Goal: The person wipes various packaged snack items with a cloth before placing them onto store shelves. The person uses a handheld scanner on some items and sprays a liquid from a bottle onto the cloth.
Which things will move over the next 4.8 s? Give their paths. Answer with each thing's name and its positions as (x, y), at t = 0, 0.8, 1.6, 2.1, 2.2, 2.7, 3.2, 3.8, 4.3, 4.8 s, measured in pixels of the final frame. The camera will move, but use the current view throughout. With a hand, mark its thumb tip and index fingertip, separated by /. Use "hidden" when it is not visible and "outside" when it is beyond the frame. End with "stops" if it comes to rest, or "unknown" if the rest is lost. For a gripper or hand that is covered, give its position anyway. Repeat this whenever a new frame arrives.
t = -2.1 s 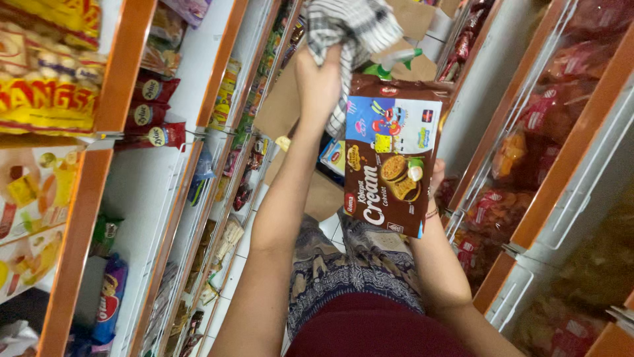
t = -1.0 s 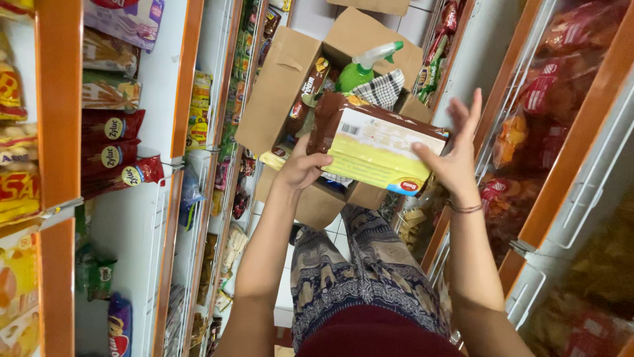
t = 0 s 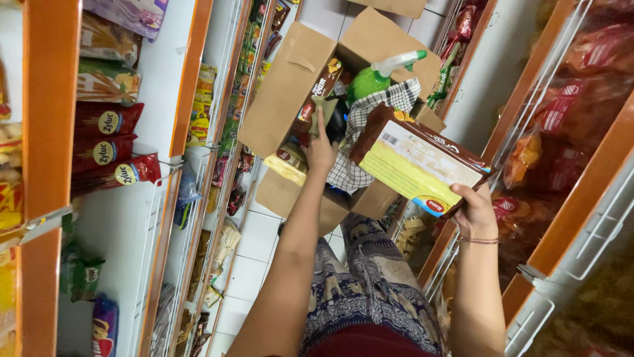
brown Roma Kelapa Cream pack with SpongeBob picture: (420, 162) (401, 160) (399, 157) (403, 160) (392, 162) (337, 178) outside hidden hidden hidden
black handheld barcode scanner: (337, 119) (329, 164) (322, 167) (334, 129) (334, 132) hidden hidden hidden hidden hidden
olive green cloth: (321, 114) (304, 173) (304, 173) (304, 173) (304, 173) hidden hidden hidden hidden hidden
left hand: (337, 143)/(316, 107) (335, 189)/(324, 168) (331, 193)/(313, 172) (340, 158)/(323, 131) (342, 160)/(322, 135) (332, 189)/(284, 151) outside/(198, 290) unknown
right hand: (454, 186)/(455, 159) (432, 181)/(431, 153) (427, 177)/(429, 147) (414, 190)/(426, 158) (402, 197)/(412, 159) (351, 253)/(327, 218) (332, 332)/(326, 211) unknown

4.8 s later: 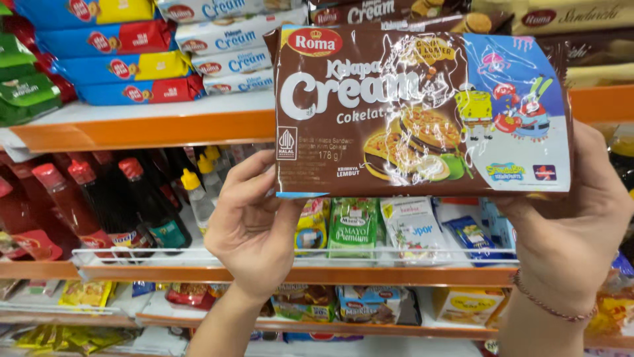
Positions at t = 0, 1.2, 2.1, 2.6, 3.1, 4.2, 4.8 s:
brown Roma Kelapa Cream pack with SpongeBob picture: (421, 112) (383, 21) (360, 44) hidden hidden hidden hidden
left hand: (297, 195)/(271, 172) (305, 74)/(285, 56) (309, 91)/(296, 67) (391, 234)/(383, 211) outside outside outside
right hand: (493, 187)/(549, 121) (484, 58)/(517, 18) (465, 84)/(492, 51) (470, 232)/(501, 227) outside outside outside

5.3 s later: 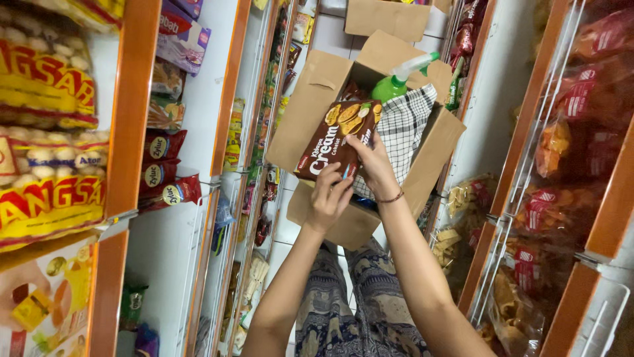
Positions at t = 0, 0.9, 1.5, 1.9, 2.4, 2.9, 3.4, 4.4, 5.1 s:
plain brown Roma Kelapa Cream pack: (339, 141) (355, 224) hidden hidden hidden hidden hidden hidden hidden
left hand: (350, 185)/(349, 175) (314, 314)/(231, 257) unknown
right hand: (352, 135)/(358, 122) (427, 303)/(493, 197) unknown

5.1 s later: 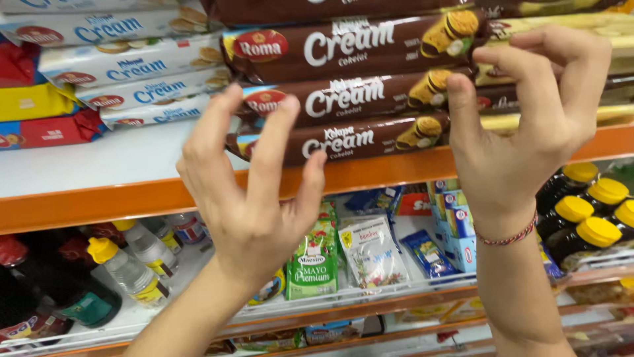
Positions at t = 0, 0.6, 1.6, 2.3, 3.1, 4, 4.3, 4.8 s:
left hand: (314, 148)/(284, 104) outside outside outside outside outside outside outside
right hand: (463, 98)/(485, 75) outside outside outside outside outside outside outside

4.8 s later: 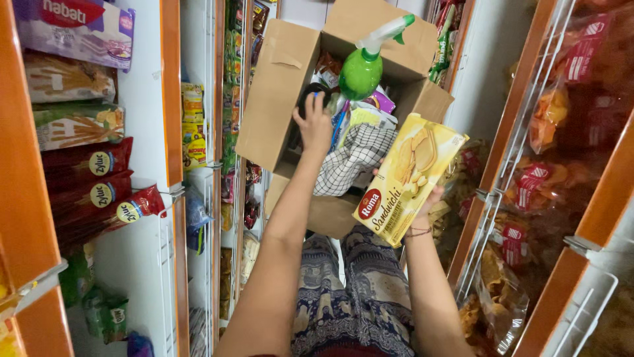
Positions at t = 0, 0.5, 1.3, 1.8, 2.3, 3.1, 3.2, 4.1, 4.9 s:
black-and-white checkered cloth: (355, 159) (355, 159) (355, 159) (355, 159) (355, 159) (355, 159) (355, 159) (355, 159) (370, 154)
black handheld barcode scanner: (314, 99) (328, 95) stops
olive green cloth: hidden (318, 165) hidden outside outside hidden hidden (299, 102) (364, 207)
yellow Roma Sandwichi pack: (410, 179) (389, 179) (371, 197) (367, 168) (383, 189) (335, 218) (338, 219) (391, 201) (423, 186)
left hand: (326, 116)/(325, 114) (312, 148)/(309, 143) (393, 256)/(386, 203) (387, 284)/(385, 238) (252, 264)/(281, 220) (290, 228)/(278, 159) (283, 214)/(293, 162) (327, 107)/(315, 98) (351, 171)/(355, 142)
right hand: (439, 183)/(402, 147) (415, 180)/(384, 151) (411, 205)/(372, 169) (406, 175)/(366, 152) (471, 215)/(372, 137) (360, 210)/(320, 179) (365, 215)/(324, 180) (419, 201)/(383, 171) (443, 191)/(416, 164)

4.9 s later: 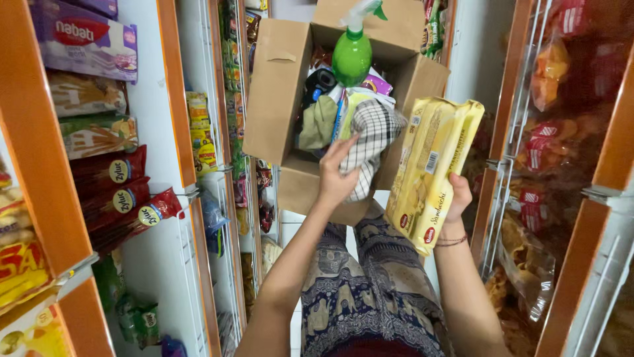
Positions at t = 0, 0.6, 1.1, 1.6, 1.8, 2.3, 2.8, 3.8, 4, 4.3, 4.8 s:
black-and-white checkered cloth: (371, 139) (434, 174) (431, 193) (365, 215) (376, 258) (405, 239) hidden (389, 109) (389, 104) stops
yellow Roma Sandwichi pack: (433, 174) (426, 171) (401, 187) (456, 151) (433, 162) (403, 132) (385, 193) (423, 176) (425, 163) (405, 145) (389, 136)
left hand: (360, 165)/(360, 137) (427, 226)/(444, 202) (376, 163)/(371, 126) (349, 226)/(347, 202) (348, 228)/(356, 203) (395, 249)/(403, 227) (367, 169)/(377, 130) (374, 99)/(363, 78) (384, 110)/(366, 86) (404, 154)/(378, 121) (344, 106)/(343, 93)
right hand: (454, 176)/(424, 153) (435, 173)/(410, 152) (415, 187)/(382, 164) (489, 165)/(444, 118) (473, 175)/(425, 120) (429, 167)/(404, 138) (414, 187)/(385, 175) (454, 171)/(426, 153) (454, 162)/(427, 146) (399, 168)/(421, 129) (402, 147)/(396, 128)

